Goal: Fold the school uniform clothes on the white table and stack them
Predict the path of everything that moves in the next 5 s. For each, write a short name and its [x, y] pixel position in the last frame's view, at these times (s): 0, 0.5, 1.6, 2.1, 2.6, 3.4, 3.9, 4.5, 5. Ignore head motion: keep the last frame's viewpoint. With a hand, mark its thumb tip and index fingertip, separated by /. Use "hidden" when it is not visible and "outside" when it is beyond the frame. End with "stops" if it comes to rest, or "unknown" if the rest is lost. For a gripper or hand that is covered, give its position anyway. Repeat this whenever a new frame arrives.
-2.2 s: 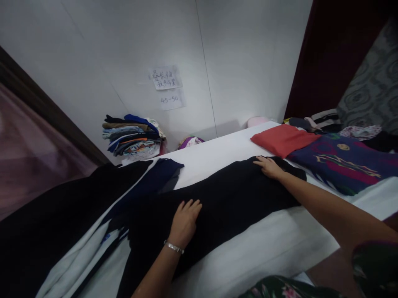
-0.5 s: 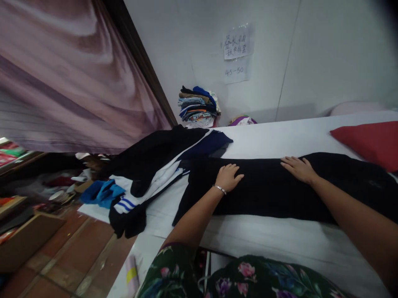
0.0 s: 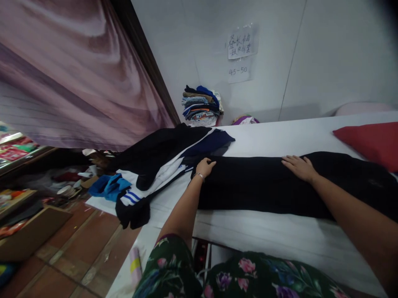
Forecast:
black long-sleeved top: [274, 187] [276, 184] [271, 184] [274, 185] [271, 185] [262, 184] [260, 178] [263, 181] [261, 177]
left hand: [215, 162]/[211, 162] [224, 160]/[223, 156] [228, 181]/[229, 180] [205, 162]/[208, 163] [227, 181]/[229, 180] [250, 191]/[253, 187] [246, 186]/[246, 188] [247, 185]/[244, 190] [245, 180]/[241, 185]
right hand: [283, 163]/[281, 159] [283, 161]/[280, 158] [279, 174]/[276, 164] [279, 174]/[275, 164] [279, 174]/[276, 164] [283, 177]/[279, 163] [351, 218]/[347, 197] [319, 201]/[315, 185] [280, 170]/[280, 159]

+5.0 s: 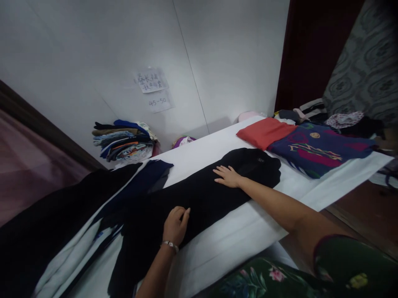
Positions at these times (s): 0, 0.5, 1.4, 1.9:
black long-sleeved top: [202, 195] [205, 197] [220, 191] [223, 189]
left hand: [187, 208]/[187, 214] [180, 200]/[175, 194] [133, 222]/[128, 223] unknown
right hand: [214, 180]/[212, 170] [219, 166]/[219, 160] [229, 162]/[231, 156] [230, 163]/[231, 156]

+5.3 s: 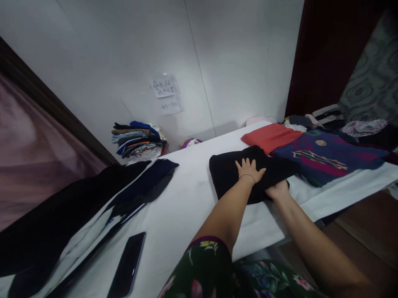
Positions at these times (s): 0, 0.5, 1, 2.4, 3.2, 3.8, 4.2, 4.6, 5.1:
black long-sleeved top: [246, 175] [246, 174] [246, 176] [246, 182] [246, 178] [246, 175] [241, 157] [227, 182] [226, 187]
left hand: [265, 168]/[254, 160] [263, 169]/[255, 162] [219, 153]/[218, 157] [232, 169]/[228, 163] [212, 199]/[217, 183] [219, 189]/[225, 176] [208, 166]/[203, 159] [192, 176]/[193, 179] [188, 177]/[182, 178]
right hand: [277, 165]/[267, 161] [262, 171]/[265, 153] [255, 173]/[256, 166] [244, 159]/[246, 154] [281, 167]/[281, 163] [281, 168]/[277, 164] [294, 132]/[287, 142] [248, 142]/[247, 146] [245, 162]/[245, 159]

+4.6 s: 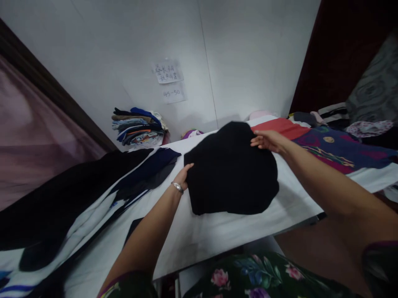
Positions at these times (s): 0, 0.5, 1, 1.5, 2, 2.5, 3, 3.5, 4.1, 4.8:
left hand: [196, 165]/[197, 168] [191, 166]/[184, 166] [211, 160]/[207, 156] [211, 160]/[206, 156] [211, 160]/[206, 156] [211, 160]/[206, 156] [210, 159]/[204, 153] [237, 209]/[234, 184] [233, 195]/[233, 183] [232, 198]/[234, 182]
right hand: [256, 133]/[253, 138] [248, 155]/[248, 152] [253, 153]/[252, 152] [254, 160]/[255, 155] [250, 160]/[248, 158] [230, 165]/[230, 167] [262, 162]/[263, 163] [256, 195]/[249, 181] [250, 187]/[242, 177] [255, 170]/[253, 156]

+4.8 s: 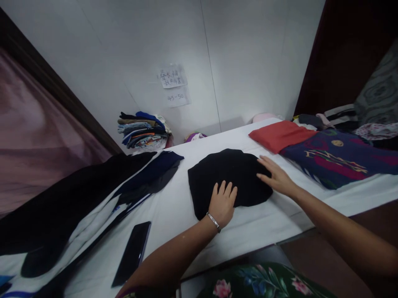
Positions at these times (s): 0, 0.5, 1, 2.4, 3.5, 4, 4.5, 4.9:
black long-sleeved top: [229, 180] [232, 183] [233, 186] [233, 183] [229, 183] [220, 158] [230, 182] [231, 182]
left hand: [236, 205]/[238, 188] [223, 162]/[215, 156] [222, 165]/[214, 157] [210, 160]/[205, 157] [200, 178]/[201, 181] [188, 159]/[184, 150] [196, 195]/[200, 190] [192, 189]/[199, 183]
right hand: [259, 176]/[257, 160] [252, 169]/[251, 161] [229, 152]/[230, 152] [269, 166]/[265, 166] [250, 172]/[250, 171] [250, 151]/[247, 145] unknown

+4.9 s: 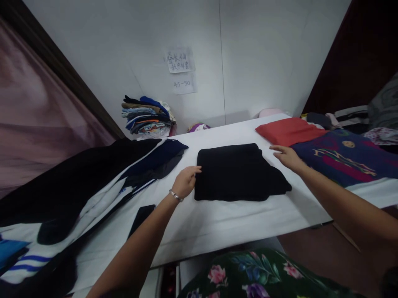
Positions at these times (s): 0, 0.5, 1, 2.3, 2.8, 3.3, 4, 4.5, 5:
left hand: [197, 177]/[204, 172] [223, 169]/[217, 159] [223, 169]/[216, 158] [218, 165]/[215, 159] [208, 156]/[200, 156] [212, 153]/[207, 153] stops
right hand: [270, 155]/[265, 150] [239, 170]/[239, 161] [251, 146]/[255, 141] [235, 158]/[236, 152] [241, 159]/[243, 153] [242, 159]/[243, 153] [233, 182]/[230, 182] [236, 178]/[237, 182] [301, 170]/[299, 173]

